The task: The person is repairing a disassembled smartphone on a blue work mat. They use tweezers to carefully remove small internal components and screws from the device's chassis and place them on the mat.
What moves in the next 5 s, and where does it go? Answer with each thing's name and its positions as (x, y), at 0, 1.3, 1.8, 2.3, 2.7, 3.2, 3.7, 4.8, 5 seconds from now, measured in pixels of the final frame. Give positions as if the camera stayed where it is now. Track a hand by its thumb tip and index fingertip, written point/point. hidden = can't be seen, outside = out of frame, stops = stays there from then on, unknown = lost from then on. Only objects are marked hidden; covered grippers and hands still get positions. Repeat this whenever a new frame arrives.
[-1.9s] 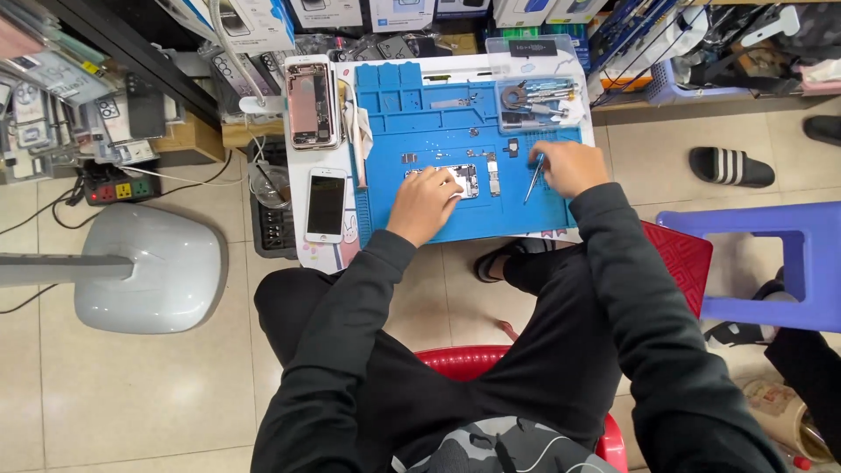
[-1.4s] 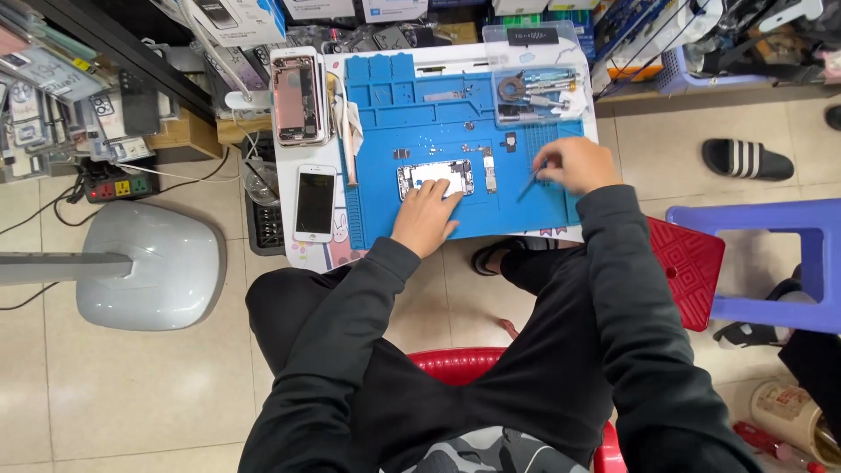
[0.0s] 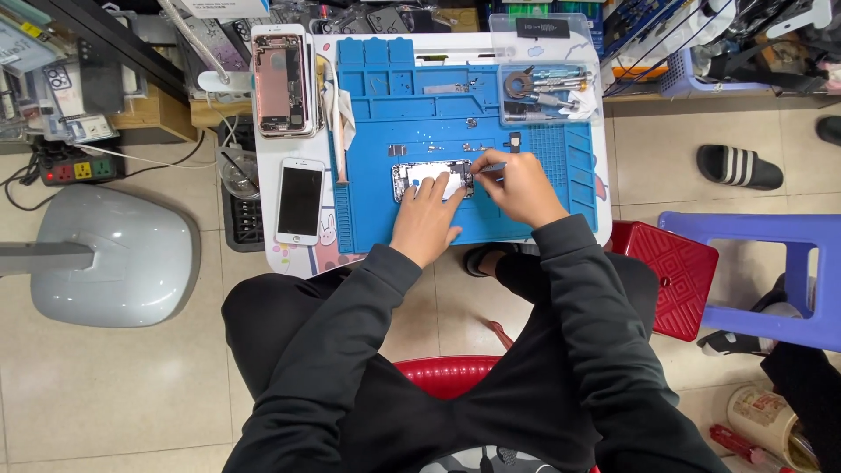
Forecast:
left hand: (458, 228)/(460, 191) (457, 229)/(460, 191) (457, 231)/(459, 190) (457, 230)/(460, 190) (458, 228)/(460, 189) (457, 231)/(459, 191) (457, 230)/(459, 192) (450, 163)/(447, 155) (444, 161)/(447, 157)
right hand: (479, 176)/(474, 172) (476, 176)/(474, 173) (475, 177)/(474, 173) (476, 176)/(474, 171) (476, 175)/(475, 172) (473, 175)/(470, 169) (471, 178)/(468, 175) (465, 162)/(462, 158) (466, 163)/(462, 159)

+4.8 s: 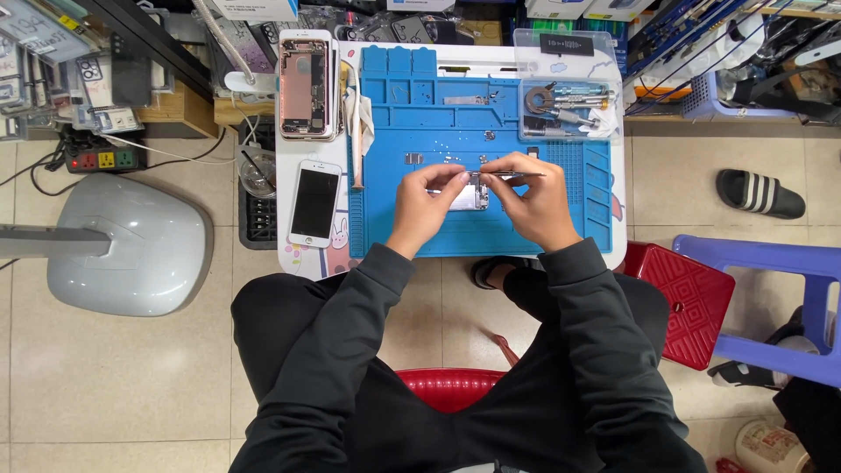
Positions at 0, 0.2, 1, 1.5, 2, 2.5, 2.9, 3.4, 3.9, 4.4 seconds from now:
metal tweezers: (510, 175) (509, 177) (513, 182) (510, 185) (514, 188) (514, 187) (513, 187) (508, 183) (468, 220) (451, 220)
tiny phone component: (472, 175) (469, 175) (461, 162) (465, 159) (467, 158) (469, 160) (470, 161) (466, 167) (436, 226) (425, 224)
left hand: (468, 176)/(465, 168) (462, 174)/(465, 170) (453, 160)/(460, 154) (459, 161)/(463, 154) (459, 161)/(464, 157) (463, 164)/(467, 157) (463, 163)/(467, 157) (461, 167)/(464, 163) (419, 181)/(419, 161) (409, 196)/(430, 182)
right hand: (483, 177)/(481, 172) (484, 178)/(481, 173) (484, 167)/(480, 166) (480, 172)/(476, 171) (483, 174)/(478, 172) (482, 173)/(479, 172) (482, 173)/(480, 171) (484, 174)/(481, 173) (449, 223)/(445, 217) (436, 223)/(432, 218)

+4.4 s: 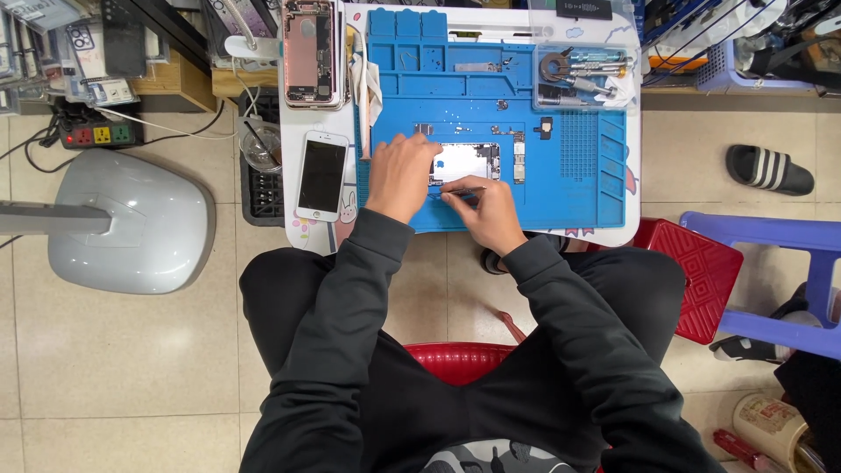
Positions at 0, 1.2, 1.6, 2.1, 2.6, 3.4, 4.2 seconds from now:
metal tweezers: (463, 192) (474, 182) (619, 123) (609, 137) (601, 134) stops
precision screwdriver: hidden hidden hidden hidden hidden (592, 84) (529, 167)
left hand: (417, 168)/(439, 153) (420, 168)/(441, 146) (460, 192)/(465, 176) (489, 208)/(486, 179) (490, 213)/(490, 173) (489, 215)/(485, 169) (487, 208)/(483, 173)
right hand: (447, 195)/(442, 189) (455, 188)/(450, 181) (584, 121)/(586, 95) (598, 142)/(604, 119) (593, 136)/(601, 123) (579, 86)/(590, 79) (519, 169)/(519, 164)

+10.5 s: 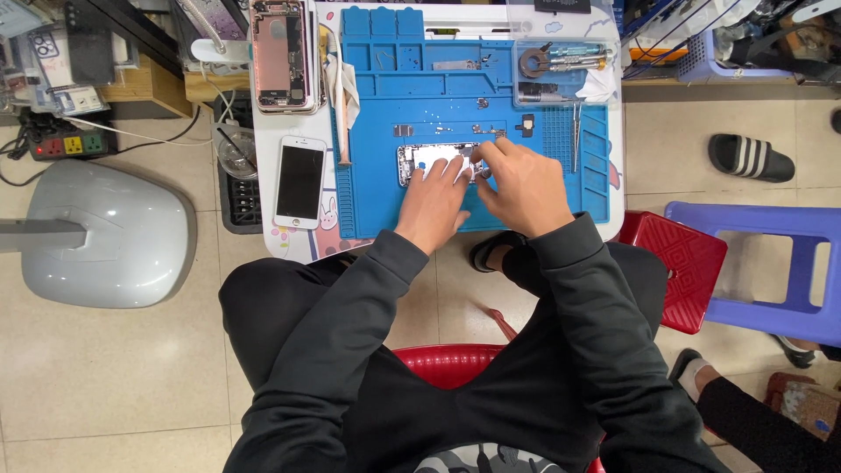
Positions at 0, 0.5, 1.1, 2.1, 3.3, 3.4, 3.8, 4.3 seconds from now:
precision screwdriver: (481, 167) (491, 169) (563, 92) (540, 98) stops
right hand: (480, 176)/(480, 165) (484, 174)/(487, 164) (564, 98)/(563, 84) (583, 91)/(585, 97) (475, 170)/(475, 164) (474, 170)/(474, 164) (469, 171)/(477, 165) (473, 162)/(476, 169)

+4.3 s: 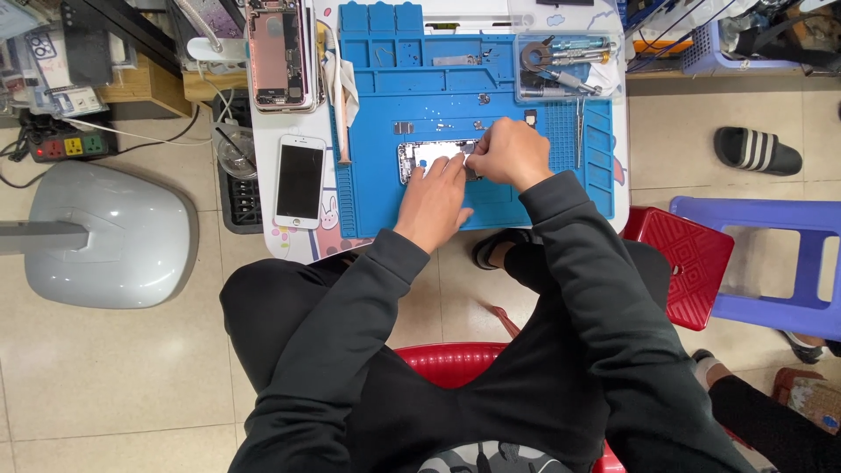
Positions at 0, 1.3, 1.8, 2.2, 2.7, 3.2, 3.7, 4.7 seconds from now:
small silver metal piece: (467, 158) (463, 131) (472, 145) (464, 153) hidden hidden hidden hidden
left hand: (468, 210)/(461, 170) (458, 138)/(465, 137) (463, 149)/(470, 154) (452, 158)/(455, 167) (427, 128)/(429, 134) (441, 138)/(434, 134) (443, 142)/(434, 134) (458, 179)/(452, 166)
right hand: (477, 158)/(480, 165) (471, 120)/(472, 128) (481, 141)/(476, 136) (472, 151)/(469, 152) (433, 194)/(431, 192) (425, 191)/(426, 191) (422, 190)/(429, 187) (575, 136)/(580, 130)

